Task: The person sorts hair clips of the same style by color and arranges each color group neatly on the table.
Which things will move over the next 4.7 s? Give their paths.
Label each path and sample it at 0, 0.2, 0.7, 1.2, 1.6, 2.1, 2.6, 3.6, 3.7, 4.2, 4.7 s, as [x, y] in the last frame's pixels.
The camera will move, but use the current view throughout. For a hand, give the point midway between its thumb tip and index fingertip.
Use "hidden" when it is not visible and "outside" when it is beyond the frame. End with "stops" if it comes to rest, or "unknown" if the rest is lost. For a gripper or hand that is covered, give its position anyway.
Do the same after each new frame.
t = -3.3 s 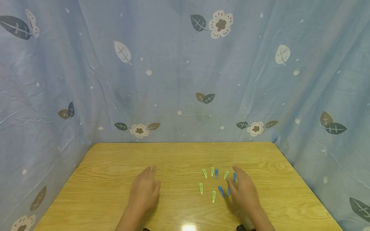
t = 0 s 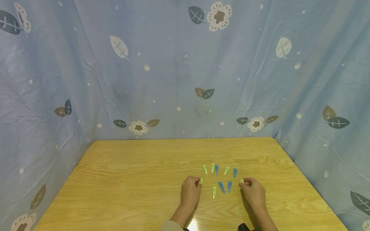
light green snap hair clip: [201, 182] [200, 181] [198, 180] [175, 174] [166, 170] [163, 167] stops
light green snap hair clip: [242, 182] [242, 182] [242, 182] [241, 182] [241, 182] [241, 181] [241, 182] [242, 182] [240, 182] [222, 174] [198, 169]
left hand: [201, 185] [201, 185] [198, 182] [176, 176] [166, 173] [163, 168] stops
right hand: [244, 184] [244, 184] [244, 184] [244, 184] [244, 184] [243, 184] [244, 184] [244, 184] [243, 182] [225, 174] [200, 169]

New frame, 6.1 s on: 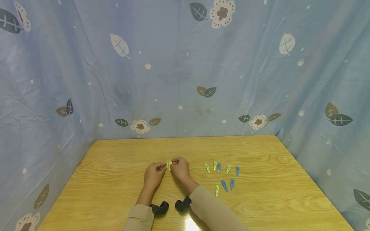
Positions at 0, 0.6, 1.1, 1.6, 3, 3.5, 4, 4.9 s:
light green snap hair clip: [217, 190] [217, 190] [217, 190] [217, 190] [217, 190] [216, 188] [216, 187] [210, 186]
right hand: [172, 165] [171, 166] [171, 164] [178, 167] [221, 187] [219, 190] [217, 189] [210, 187]

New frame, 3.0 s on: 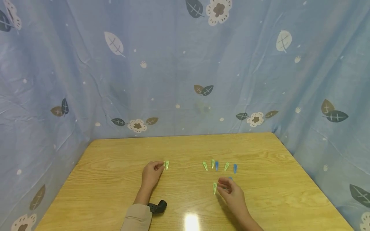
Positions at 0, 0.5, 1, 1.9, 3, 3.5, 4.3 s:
light green snap hair clip: [214, 188] [215, 187] [214, 185] [208, 185] [181, 169] [174, 165] [170, 164]
right hand: [219, 185] [217, 188] [215, 187] [208, 185] [183, 168] [175, 164] [171, 164]

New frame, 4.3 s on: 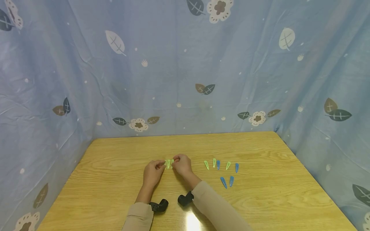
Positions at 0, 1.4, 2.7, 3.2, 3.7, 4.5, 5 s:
right hand: [173, 163] [175, 162] [226, 164] [234, 165] [233, 166] [231, 166] [228, 161]

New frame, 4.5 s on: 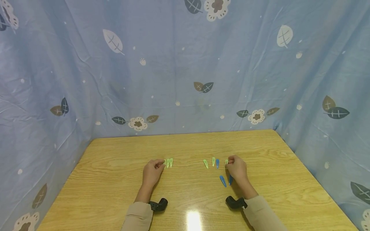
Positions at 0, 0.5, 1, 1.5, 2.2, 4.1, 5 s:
light green snap hair clip: [227, 162] [225, 159] [216, 158] [201, 161] [180, 162] [174, 161] [174, 162]
right hand: [230, 164] [226, 159] [218, 158] [202, 161] [181, 162] [176, 162] [187, 161]

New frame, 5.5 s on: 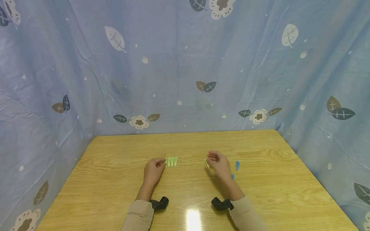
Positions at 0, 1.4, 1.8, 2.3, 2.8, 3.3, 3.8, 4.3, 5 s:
light green snap hair clip: hidden [215, 159] [214, 157] [213, 156] [214, 153] [214, 150] [203, 155] [186, 160] [180, 160]
right hand: [208, 157] [216, 159] [215, 159] [215, 158] [216, 155] [216, 152] [205, 156] [189, 160] [182, 161]

